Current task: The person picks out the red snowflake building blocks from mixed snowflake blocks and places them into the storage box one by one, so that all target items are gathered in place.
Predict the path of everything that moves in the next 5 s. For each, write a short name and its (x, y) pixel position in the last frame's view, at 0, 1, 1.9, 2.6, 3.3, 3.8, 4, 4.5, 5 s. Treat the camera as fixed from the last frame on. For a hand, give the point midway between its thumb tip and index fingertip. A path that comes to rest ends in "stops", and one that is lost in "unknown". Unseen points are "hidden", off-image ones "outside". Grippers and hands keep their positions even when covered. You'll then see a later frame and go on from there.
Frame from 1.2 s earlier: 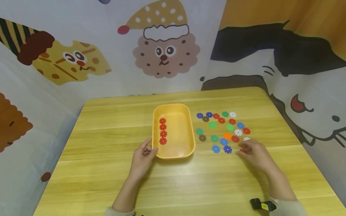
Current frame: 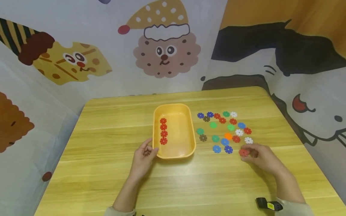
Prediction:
red snowflake block: (244, 153) (215, 142) (188, 140) (176, 136) (166, 144) (165, 147) stops
right hand: (242, 155) (214, 144) (187, 143) (174, 138) (165, 147) (164, 150) (163, 150) (163, 147) (172, 129)

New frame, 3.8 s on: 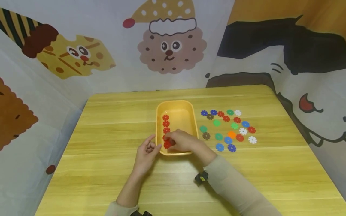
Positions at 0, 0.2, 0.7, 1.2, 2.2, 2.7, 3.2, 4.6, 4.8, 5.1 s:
red snowflake block: (226, 119) (226, 119) (226, 119) (226, 119) (226, 119) (226, 119) (227, 118) (224, 115) (218, 114) (207, 114)
right hand: (167, 147) (166, 147) (166, 144) (176, 127) (210, 114) (223, 115) (227, 117) (223, 116) (218, 115) (206, 115)

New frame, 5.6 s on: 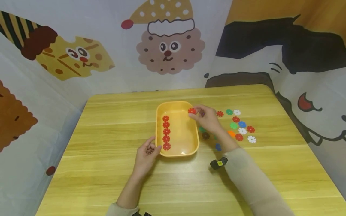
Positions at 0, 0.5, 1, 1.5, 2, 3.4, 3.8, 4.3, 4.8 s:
red snowflake block: (192, 111) (179, 111) (174, 113) (174, 117) stops
right hand: (191, 112) (178, 112) (173, 115) (173, 112) (185, 103) (220, 116) (223, 115) stops

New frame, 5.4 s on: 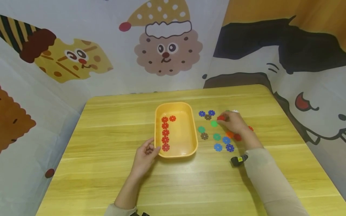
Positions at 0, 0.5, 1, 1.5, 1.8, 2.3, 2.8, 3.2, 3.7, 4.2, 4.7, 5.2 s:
red snowflake block: (221, 118) (212, 115) (199, 113) (186, 115) (181, 115) (174, 117) (173, 124) stops
right hand: (220, 119) (211, 116) (197, 115) (184, 117) (179, 117) (172, 119) (172, 126) (173, 125) (170, 120) (188, 113) (204, 117) (217, 117)

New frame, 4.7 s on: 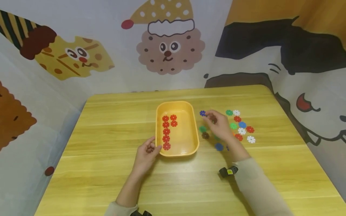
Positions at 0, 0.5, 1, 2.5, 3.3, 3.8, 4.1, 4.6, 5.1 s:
red snowflake block: (237, 119) (237, 119) (237, 119) (238, 118) (230, 115) (214, 116) (203, 119) (189, 120) (179, 122)
right hand: (205, 116) (218, 117) (234, 117) (239, 118) (230, 116) (213, 117) (201, 120) (189, 122) (177, 124)

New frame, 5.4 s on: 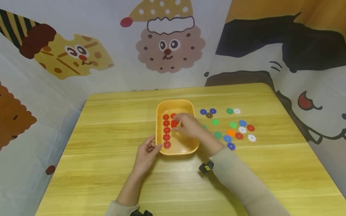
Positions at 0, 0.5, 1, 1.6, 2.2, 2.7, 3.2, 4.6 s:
right hand: (173, 126) (173, 130) (173, 123) (195, 115) (213, 116) (231, 115) (237, 119) (252, 128)

